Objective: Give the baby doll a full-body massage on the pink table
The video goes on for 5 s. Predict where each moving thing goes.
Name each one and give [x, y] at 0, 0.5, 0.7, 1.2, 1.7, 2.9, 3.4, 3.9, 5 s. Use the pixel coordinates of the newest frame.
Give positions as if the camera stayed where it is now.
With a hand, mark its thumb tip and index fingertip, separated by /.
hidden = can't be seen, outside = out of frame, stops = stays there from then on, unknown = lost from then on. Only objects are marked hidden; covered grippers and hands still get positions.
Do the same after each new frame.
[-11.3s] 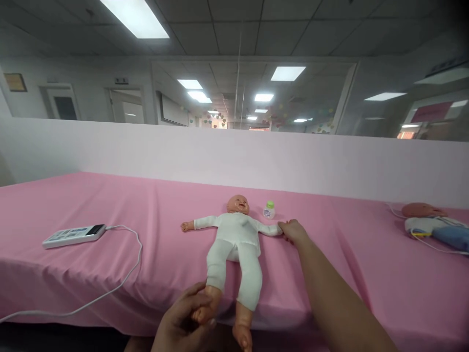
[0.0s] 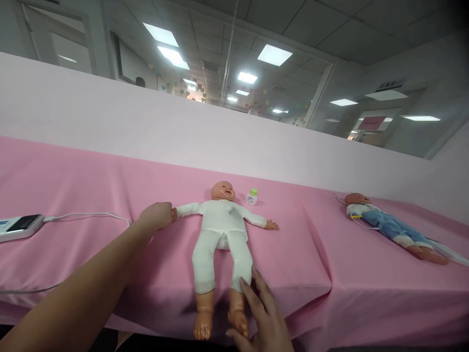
left hand: [177, 218]/[170, 217] [207, 193]/[201, 195] [222, 207]/[222, 206] [193, 193]/[193, 195] unknown
right hand: [230, 330]/[242, 283] [254, 256]/[259, 233] [232, 237]/[237, 217] [245, 251]/[247, 232] [251, 305]/[251, 281] [250, 309]/[252, 285] [243, 252]/[247, 232] [250, 262]/[255, 241] [229, 241]/[232, 224]

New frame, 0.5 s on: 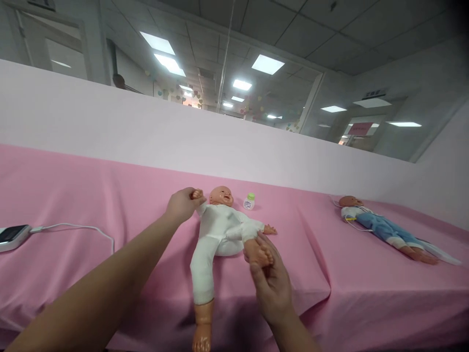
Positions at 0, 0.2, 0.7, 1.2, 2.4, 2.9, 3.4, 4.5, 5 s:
left hand: [204, 200]/[198, 202] [220, 213]/[220, 212] [190, 200]/[190, 201] unknown
right hand: [253, 263]/[258, 239] [230, 244]/[235, 224] [244, 258]/[245, 238] [251, 315]/[251, 290] [251, 320]/[252, 294] [242, 260]/[245, 239] [250, 270]/[253, 248] [228, 248]/[230, 231] [246, 305]/[248, 280]

